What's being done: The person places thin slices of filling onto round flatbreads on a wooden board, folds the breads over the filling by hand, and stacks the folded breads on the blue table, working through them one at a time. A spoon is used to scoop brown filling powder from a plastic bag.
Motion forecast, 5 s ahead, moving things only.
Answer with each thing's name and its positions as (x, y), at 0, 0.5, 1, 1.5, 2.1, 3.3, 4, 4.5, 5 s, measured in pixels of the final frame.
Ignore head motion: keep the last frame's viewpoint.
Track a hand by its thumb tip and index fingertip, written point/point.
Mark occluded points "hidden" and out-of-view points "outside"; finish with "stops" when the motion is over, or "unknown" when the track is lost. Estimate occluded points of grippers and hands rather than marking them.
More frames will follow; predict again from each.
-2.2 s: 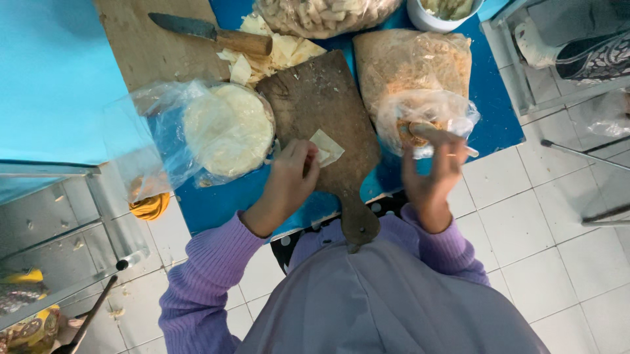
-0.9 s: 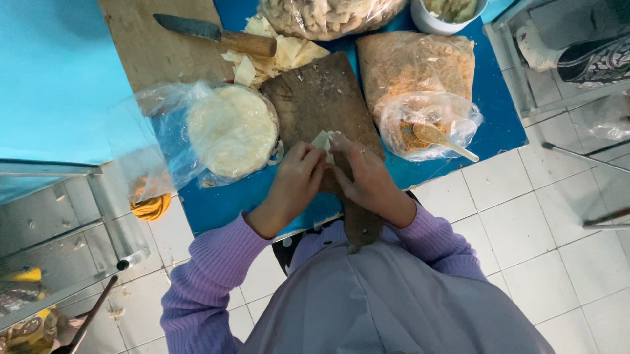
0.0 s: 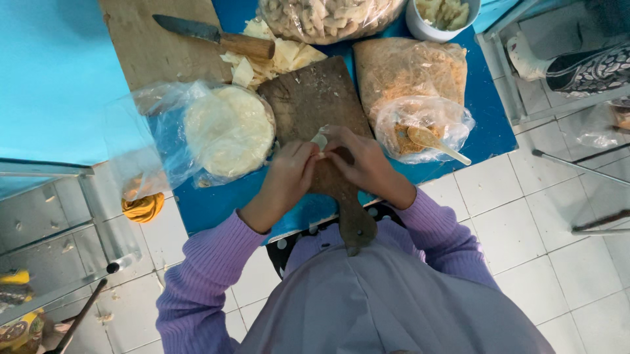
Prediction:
clear plastic bag of flatbreads: (213, 134) (213, 134) (213, 134) (213, 134) (213, 134) (213, 134) (198, 127) (236, 111) (239, 109)
left hand: (314, 158)/(316, 153) (314, 163)/(320, 154) (310, 152)/(317, 145) (310, 149)/(314, 140) (322, 147)/(316, 118) (134, 147)/(117, 144) (120, 96)/(128, 87) (228, 107)/(232, 94) (185, 132)/(160, 118)
right hand: (329, 157)/(326, 131) (329, 160)/(322, 134) (329, 151)/(320, 131) (332, 151)/(320, 130) (333, 140)/(334, 102) (289, 30)/(274, 8) (242, 76)/(201, 47) (233, 110)/(235, 95) (230, 130)/(220, 115)

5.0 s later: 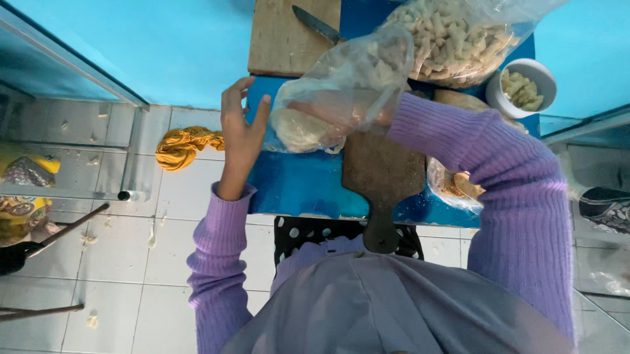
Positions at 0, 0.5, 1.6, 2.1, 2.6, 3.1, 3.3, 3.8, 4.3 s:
clear plastic bag of flatbreads: (325, 98) (328, 92) (305, 96) (293, 101) (296, 105) stops
stack of round flatbreads: (308, 118) (315, 105) (458, 23) (490, 60) (465, 93) (444, 140) (364, 160) (363, 164) (358, 166)
left hand: (272, 99)/(258, 80) (278, 116)/(277, 99) (301, 139)/(265, 75) (277, 94)/(261, 73) (289, 118)/(304, 87) (332, 176)/(342, 143) (348, 174)/(352, 155) (336, 189)/(357, 176) (355, 196)/(352, 166)
right hand: (300, 116)/(297, 102) (319, 104)/(306, 85) outside (537, 59)/(569, 13) (504, 106)/(532, 56) (455, 179)/(504, 152) (363, 210)/(393, 174) (365, 202)/(394, 174) (376, 187)/(394, 158)

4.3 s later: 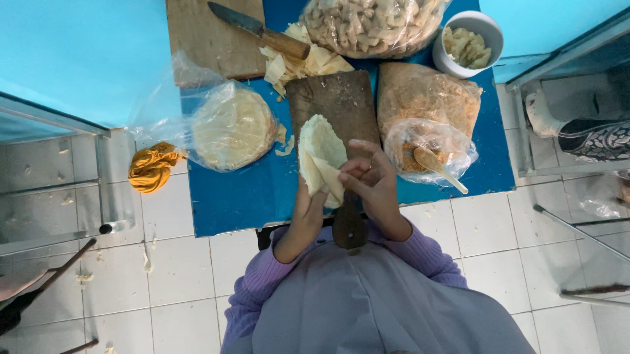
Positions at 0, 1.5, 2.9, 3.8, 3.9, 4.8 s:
stack of round flatbreads: (319, 159) (274, 177) stops
thin round flatbread: hidden (326, 171) (333, 158) (330, 159) (329, 159) (339, 163)
left hand: (325, 189)/(316, 158) (283, 179)/(302, 157) (331, 190)/(324, 184) (324, 191)/(322, 189) (325, 191)/(322, 189) (332, 188)/(323, 185)
right hand: (343, 175)/(355, 142) (338, 210)/(324, 198) (335, 187)/(347, 169) (337, 183)/(354, 154) (333, 187)/(351, 159) (343, 189)/(354, 172)

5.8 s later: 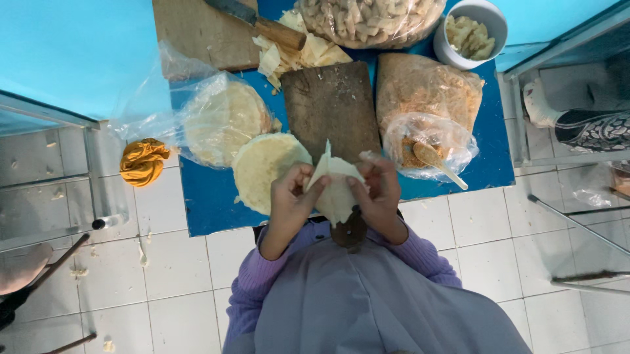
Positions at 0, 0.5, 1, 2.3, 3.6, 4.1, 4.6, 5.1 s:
stack of round flatbreads: (271, 172) (271, 172) (271, 172) (271, 172) (282, 182) (311, 152) stops
thin round flatbread: (340, 184) (340, 185) (341, 172) (336, 121) (336, 121) hidden hidden hidden
thin round flatbread: (321, 177) (316, 185) (271, 188) (331, 172) (335, 124) stops
left hand: (324, 178)/(316, 174) (318, 185)/(318, 169) (240, 171)/(251, 156) (328, 173)/(328, 145) (295, 167)/(291, 149) (264, 165)/(285, 151) (298, 187)/(293, 164) (311, 190)/(303, 179)
right hand: (351, 182)/(366, 159) (348, 185)/(363, 141) (374, 171)/(377, 132) (348, 174)/(348, 119) (317, 191)/(321, 138) (350, 151)/(369, 105) (309, 201)/(323, 167) (321, 192)/(332, 158)

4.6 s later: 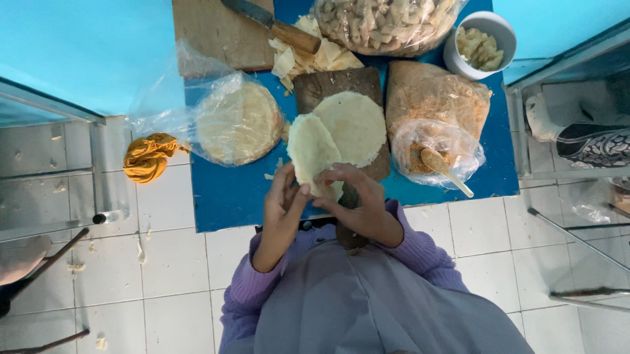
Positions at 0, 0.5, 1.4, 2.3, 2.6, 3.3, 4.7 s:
stack of round flatbreads: (315, 155) (319, 152) (320, 155) (323, 156) (287, 157) (255, 154) (255, 154)
thin round flatbread: hidden hidden hidden hidden (338, 152) (348, 181) (338, 159)
left hand: (304, 188)/(300, 166) (317, 192)/(310, 180) (325, 189)/(307, 175) (327, 189)/(309, 175) (270, 169)/(258, 168) (313, 176)/(315, 148) (352, 186)/(349, 177)
right hand: (315, 203)/(332, 169) (328, 194)/(341, 160) (337, 186)/(350, 139) (335, 189)/(353, 151) (368, 150)/(393, 120) (390, 167)/(410, 125) (364, 189)/(383, 150)

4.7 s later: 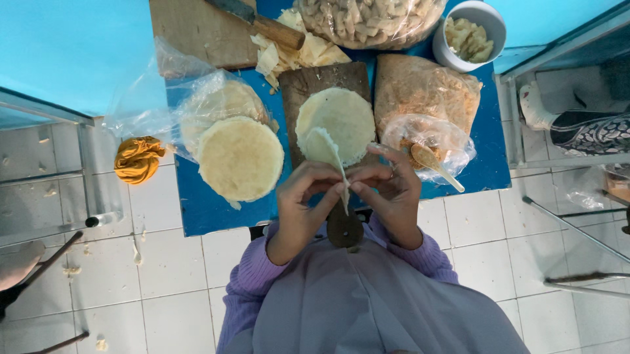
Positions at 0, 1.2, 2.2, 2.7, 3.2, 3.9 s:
thin round flatbread: (327, 157) (329, 165) (329, 179) (310, 180) (282, 163) (328, 126)
thin round flatbread: hidden hidden (344, 182) (348, 178) (357, 165) (458, 188)
left hand: (342, 185)/(338, 176) (345, 180)/(324, 176) (316, 188)/(319, 158) (292, 166)/(292, 167) (248, 151)/(257, 161) (342, 109)/(329, 105)
right hand: (355, 186)/(373, 146) (342, 190)/(361, 160) (350, 170)/(366, 131) (367, 163)/(391, 130) (385, 159)/(418, 121) (488, 181)/(536, 163)

